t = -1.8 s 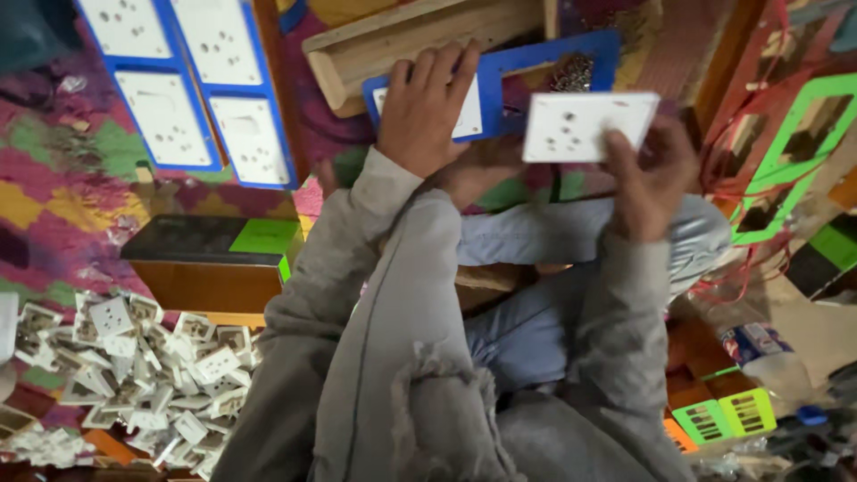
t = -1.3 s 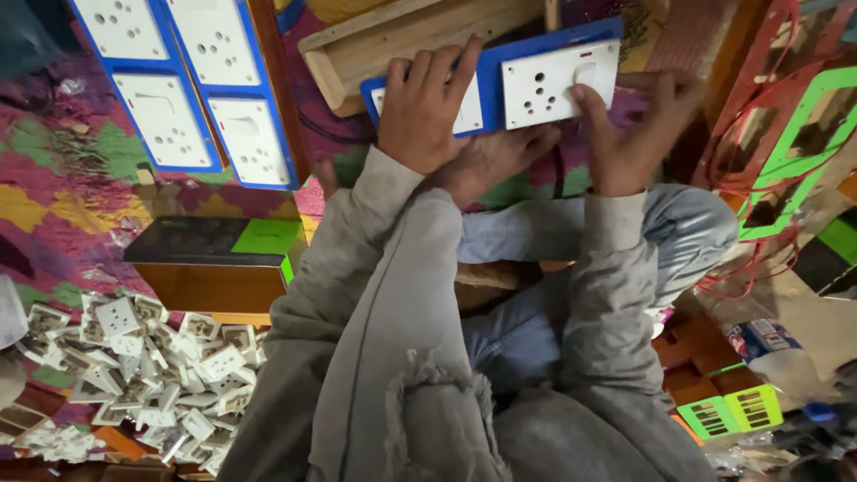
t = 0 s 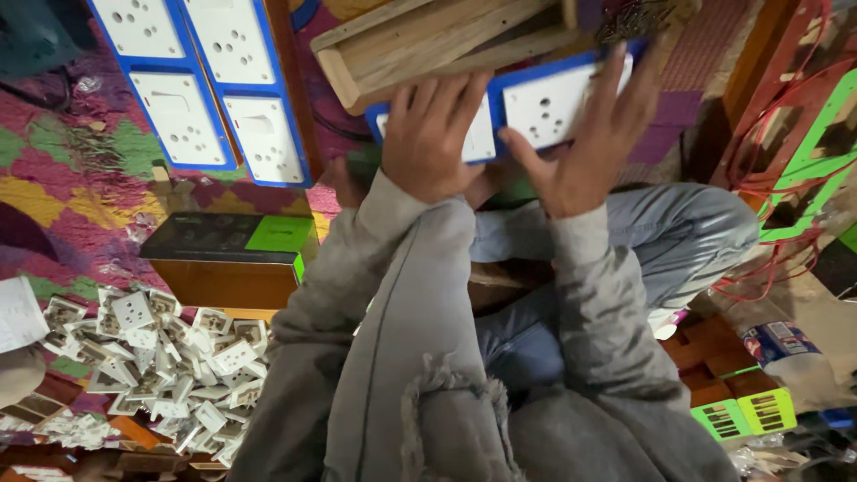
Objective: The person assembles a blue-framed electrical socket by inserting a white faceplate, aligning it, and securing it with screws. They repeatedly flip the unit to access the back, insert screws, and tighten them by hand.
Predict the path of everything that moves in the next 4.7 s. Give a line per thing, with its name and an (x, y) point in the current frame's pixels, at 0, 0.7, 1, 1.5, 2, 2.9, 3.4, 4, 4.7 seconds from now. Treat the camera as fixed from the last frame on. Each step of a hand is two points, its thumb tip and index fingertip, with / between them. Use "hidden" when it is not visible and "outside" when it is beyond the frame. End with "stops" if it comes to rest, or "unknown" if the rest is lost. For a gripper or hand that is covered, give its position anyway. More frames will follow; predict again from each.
blue socket frame: (498, 114) (508, 155) (515, 157) (510, 145) (511, 142) (505, 148) (502, 147) (507, 153) (509, 151)
white switch and socket faceplate: (562, 102) (562, 158) (562, 161) (558, 148) (558, 150) (553, 151) (551, 151) (555, 158) (558, 155)
left hand: (484, 142)/(490, 57) (495, 192)/(519, 104) (529, 195)/(558, 107) (524, 185)/(555, 99) (530, 191)/(564, 95) (534, 190)/(570, 91) (535, 193)/(571, 90) (526, 196)/(577, 118) (528, 194)/(586, 118)
right hand: (500, 125)/(623, 42) (572, 162)/(621, 109) (594, 150)/(628, 107) (635, 70)/(645, 58) unknown

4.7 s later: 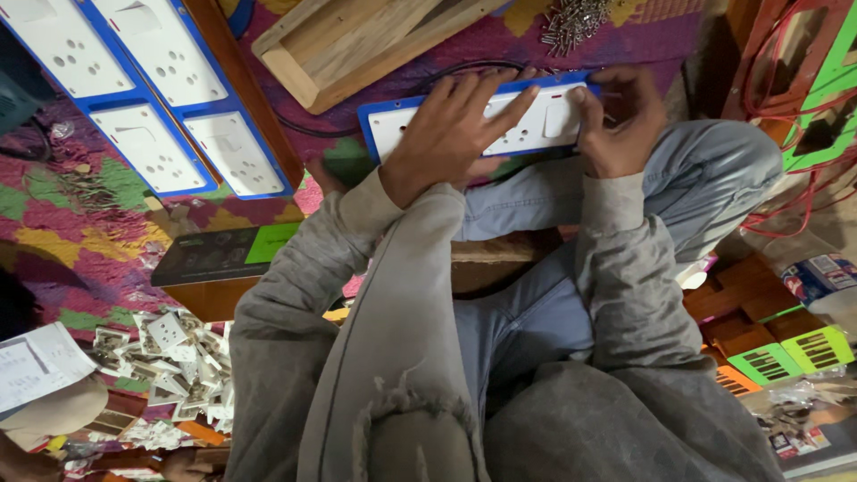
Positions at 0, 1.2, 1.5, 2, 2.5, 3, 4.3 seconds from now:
blue socket frame: (479, 122) (481, 119) (479, 120) (466, 122) (477, 121) (409, 41) (442, 154)
white switch and socket faceplate: (533, 118) (535, 115) (532, 115) (515, 122) (521, 123) outside (507, 166)
left hand: (509, 165)/(551, 73) (502, 162)/(539, 75) (506, 164)/(543, 64) (500, 174)/(561, 73) (506, 171)/(562, 86) (430, 139)/outside (468, 218)/(561, 151)
right hand: (575, 74)/(597, 64) (570, 68)/(584, 56) (565, 66)/(580, 62) (545, 90)/(558, 80) (564, 94)/(581, 82) (538, 103)/(536, 73) (602, 87)/(573, 75)

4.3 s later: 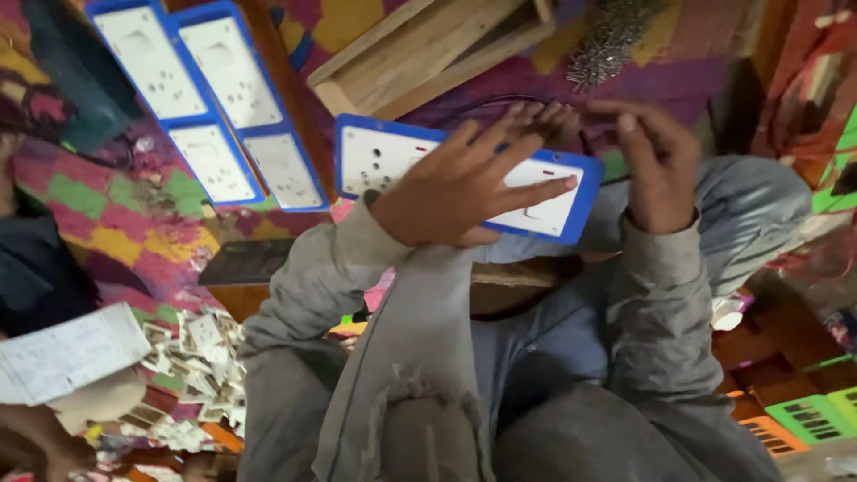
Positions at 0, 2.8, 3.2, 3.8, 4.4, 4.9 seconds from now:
blue socket frame: (466, 178) hidden hidden (481, 152) stops
white switch and socket faceplate: (526, 191) hidden hidden (524, 150) stops
right hand: (618, 122)/(592, 110) (579, 153)/(589, 153) (578, 159)/(587, 161) (582, 157)/(587, 160) (586, 156)/(592, 165) (590, 148)/(597, 153)

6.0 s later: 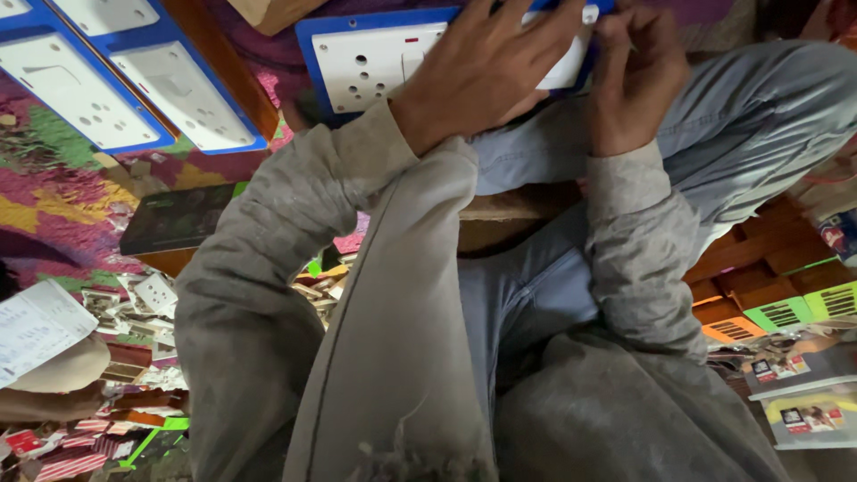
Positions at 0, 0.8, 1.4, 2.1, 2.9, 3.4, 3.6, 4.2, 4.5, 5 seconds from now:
blue socket frame: (455, 56) (457, 53) (455, 59) (454, 58) (449, 60) (446, 66) (446, 67) (447, 72) stops
white switch and socket faceplate: (528, 51) (526, 52) (521, 58) (525, 52) (519, 60) (516, 63) (516, 65) (519, 69) (517, 71) (517, 76)
left hand: (518, 74)/(547, 10) (526, 55)/(555, 12) (523, 68)/(554, 14) (520, 84)/(548, 6) (523, 101)/(554, 17) (516, 100)/(555, 19) (520, 92)/(564, 13) (519, 104)/(556, 22) (513, 106)/(554, 20) (502, 114)/(551, 20)
right hand: (604, 11)/(608, 20) (587, 7)/(603, 27) (577, 17)/(612, 23) (585, 15)/(593, 8) (586, 27)/(599, 16) (578, 38)/(591, 27) (582, 38)/(591, 27) (579, 46)/(592, 31) (577, 47)/(587, 33) (580, 55)/(588, 44)

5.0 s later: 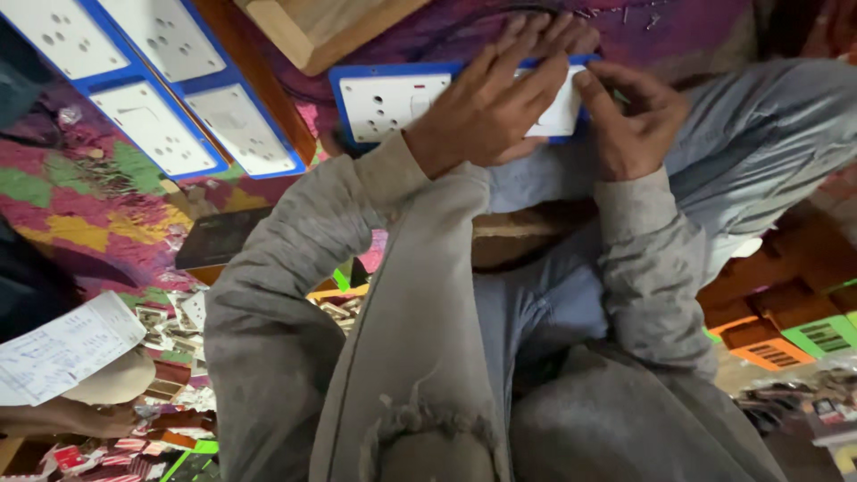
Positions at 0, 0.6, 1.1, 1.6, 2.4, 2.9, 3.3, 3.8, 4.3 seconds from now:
blue socket frame: (465, 102) (463, 102) (472, 94) (486, 46) (415, 19) (462, 23) (462, 21) (448, 27) (458, 24)
white switch and socket faceplate: (528, 100) (526, 99) (530, 96) (533, 34) outside outside outside outside outside
left hand: (516, 136)/(555, 50) (518, 138)/(558, 48) (522, 157)/(565, 59) (536, 119)/outside outside outside outside outside outside
right hand: (586, 80)/(593, 70) (582, 75)/(591, 67) (594, 63)/(614, 52) outside (647, 17)/(657, 2) outside outside outside outside

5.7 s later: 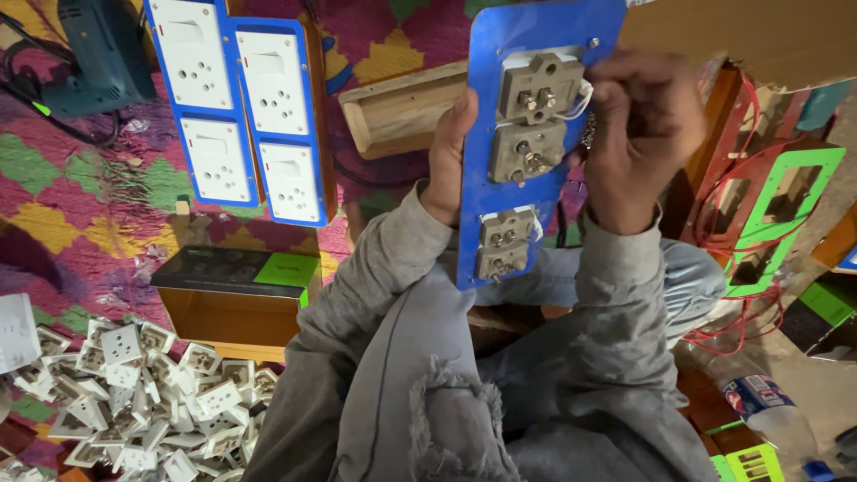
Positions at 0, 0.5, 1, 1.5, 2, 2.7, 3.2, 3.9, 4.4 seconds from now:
blue socket frame: (525, 161) (526, 164) (524, 146) (479, 209) (494, 181) (507, 161) (500, 173) (491, 173) (500, 181)
white switch and socket faceplate: (536, 114) (539, 119) (593, 147) (521, 205) (521, 172) (510, 124) (496, 135) (492, 137) (508, 144)
left hand: (463, 90)/(539, 97) (469, 98)/(541, 101) (576, 220)/(617, 110) (532, 241)/(552, 160) (516, 193)/(512, 166) (517, 130)/(516, 129) (513, 147)/(509, 138) (516, 155)/(507, 143) (494, 192)/(493, 158)
right hand: (606, 77)/(615, 57) (608, 83)/(625, 60) (710, 182)/(656, 129) (558, 228)/(559, 210) (587, 186)/(591, 176) (572, 166)/(582, 160) (593, 198)/(598, 198) (530, 171)/(542, 177) (523, 187)/(542, 182)

